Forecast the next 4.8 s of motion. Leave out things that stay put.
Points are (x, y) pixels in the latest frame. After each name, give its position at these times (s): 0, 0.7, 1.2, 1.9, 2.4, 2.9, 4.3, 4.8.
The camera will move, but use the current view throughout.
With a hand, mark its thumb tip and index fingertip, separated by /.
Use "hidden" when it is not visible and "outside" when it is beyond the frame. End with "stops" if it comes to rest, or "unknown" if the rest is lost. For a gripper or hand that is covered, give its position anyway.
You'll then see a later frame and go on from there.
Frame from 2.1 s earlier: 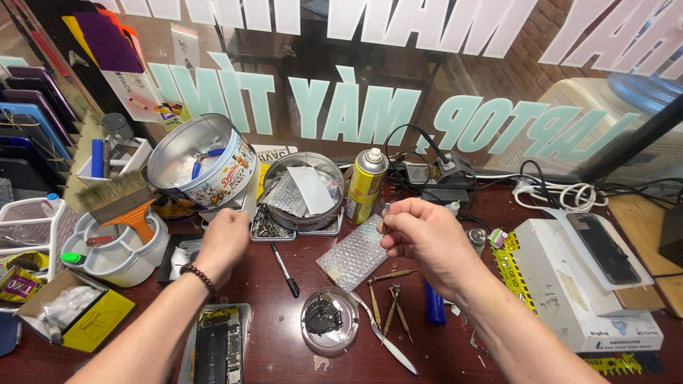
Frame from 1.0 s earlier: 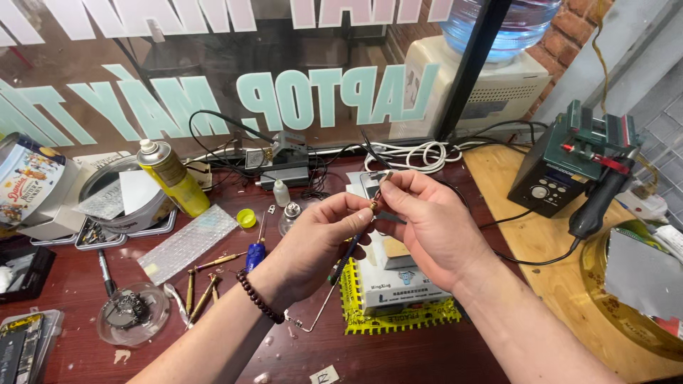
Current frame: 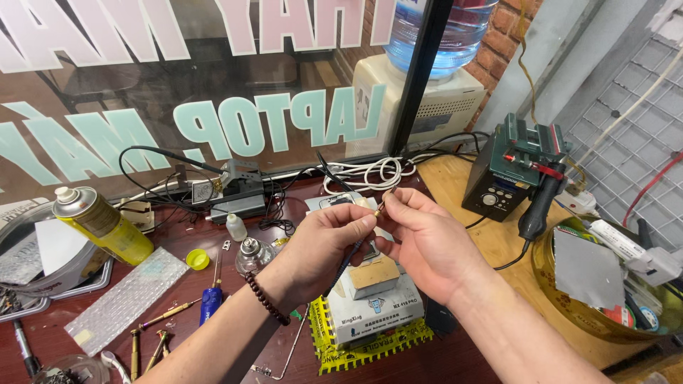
slim metal precision craft knife: (357, 246) (363, 245) (371, 247) (428, 267) (411, 291) (408, 294) (402, 296) (401, 293)
left hand: (372, 219)/(377, 226) (374, 207)/(382, 214) (381, 228)/(384, 242) (361, 245)/(351, 236) (375, 259)/(342, 211) (375, 260)/(342, 218) (374, 262)/(343, 224) (375, 262)/(344, 225)
right hand: (393, 199)/(390, 200) (392, 194)/(389, 199) (383, 202)/(375, 213) (413, 230)/(406, 234) (392, 267)/(388, 251) (390, 267)/(384, 255) stops

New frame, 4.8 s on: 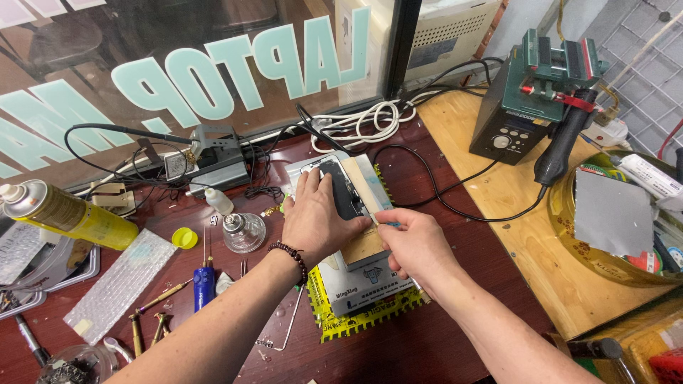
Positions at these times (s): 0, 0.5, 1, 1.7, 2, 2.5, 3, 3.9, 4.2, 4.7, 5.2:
slim metal precision craft knife: (399, 258) (399, 259) (402, 255) (410, 262) (401, 260) (399, 257) (398, 259) (399, 257) (397, 258) (404, 255) (413, 255)
left hand: (368, 226)/(330, 187) (367, 227)/(330, 187) (367, 226)/(328, 186) (361, 207)/(331, 178) (363, 223)/(328, 178) (365, 224)/(330, 177) (365, 224)/(330, 178) (365, 223)/(331, 179) (365, 224)/(332, 181) (365, 222)/(331, 181) (361, 211)/(331, 177)
right hand: (382, 230)/(376, 216) (379, 229)/(374, 215) (385, 223)/(380, 211) (394, 224)/(386, 215) (385, 227)/(377, 215) (381, 227)/(373, 214) (381, 225)/(373, 214) (381, 225)/(373, 214) (381, 226)/(373, 215) (385, 219)/(380, 209) (391, 212)/(387, 207)

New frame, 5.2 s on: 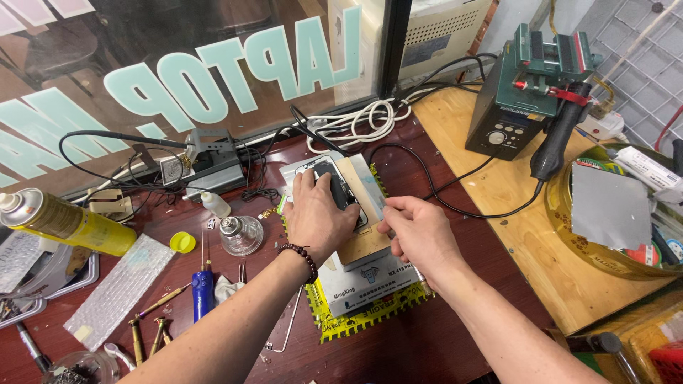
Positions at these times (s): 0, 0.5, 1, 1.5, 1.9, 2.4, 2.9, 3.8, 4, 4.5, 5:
slim metal precision craft knife: (410, 253) (399, 253) (398, 254) stops
right hand: (386, 211)/(383, 205) (375, 222)/(368, 210) stops

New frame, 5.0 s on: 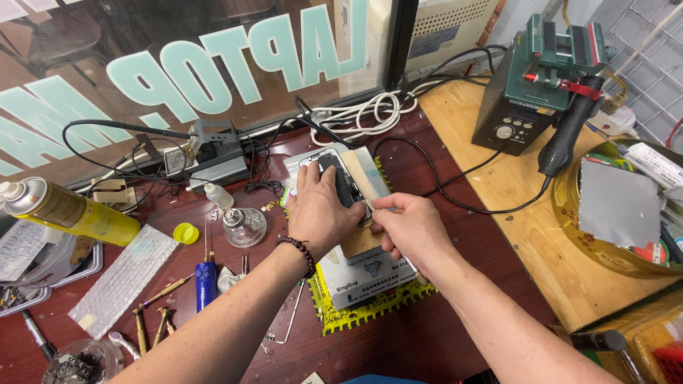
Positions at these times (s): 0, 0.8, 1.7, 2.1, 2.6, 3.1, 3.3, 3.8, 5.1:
slim metal precision craft knife: (398, 249) (414, 243) (398, 239) stops
right hand: (376, 215)/(370, 206) (398, 204)/(394, 196) (373, 208)/(368, 197) (373, 206)/(365, 196) (371, 206)/(365, 196) (374, 202)/(370, 194) (374, 203)/(369, 195) stops

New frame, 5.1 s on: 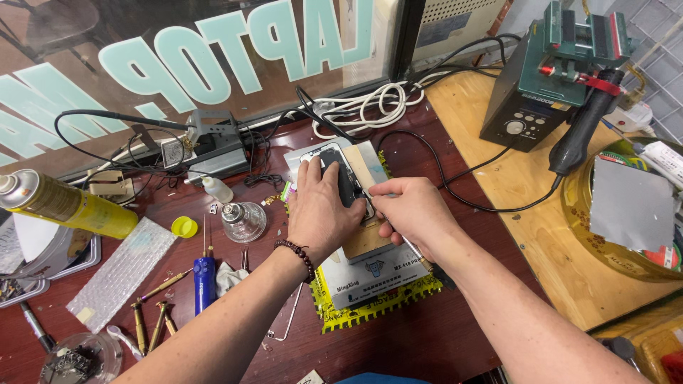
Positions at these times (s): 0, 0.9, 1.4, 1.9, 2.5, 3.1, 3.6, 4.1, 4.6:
slim metal precision craft knife: (401, 235) (412, 228) (401, 235) (400, 235) (398, 233) (398, 232) (398, 231) (398, 230) (405, 214)
right hand: (374, 201)/(367, 193) (388, 191)/(383, 185) (378, 200)/(370, 194) (376, 202)/(368, 193) (374, 199)/(367, 192) (373, 197)/(367, 192) (370, 196)/(366, 189) (374, 197)/(367, 189) (377, 174)/(379, 179)

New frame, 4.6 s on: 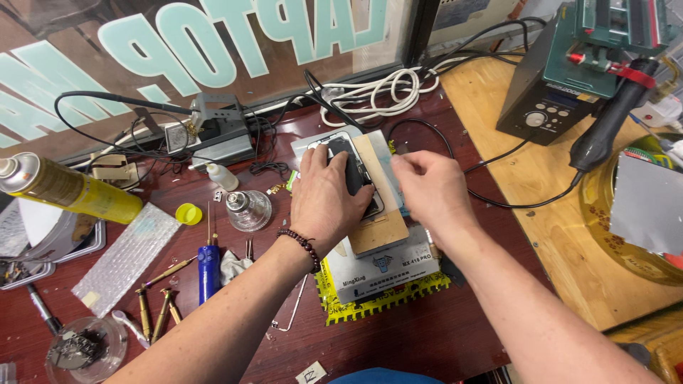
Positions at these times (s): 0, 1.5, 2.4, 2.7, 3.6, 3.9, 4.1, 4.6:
slim metal precision craft knife: (416, 208) (450, 219) (429, 226) (439, 247) (428, 247) (420, 245) stops
black phone screen panel: (346, 176) (345, 176) (347, 174) (332, 159) (351, 180) stops
left hand: (367, 193)/(340, 155) (322, 188)/(319, 198) (351, 204)/(335, 212) (295, 163)/(300, 158) (367, 198)/(335, 146) (372, 194)/(293, 153) (372, 197)/(321, 172) (372, 196)/(331, 170)
right hand: (388, 166)/(390, 170) (419, 169)/(413, 190) (396, 205)/(403, 206) (399, 217)/(409, 223) (406, 216)/(395, 200) (398, 210)/(390, 197) stops

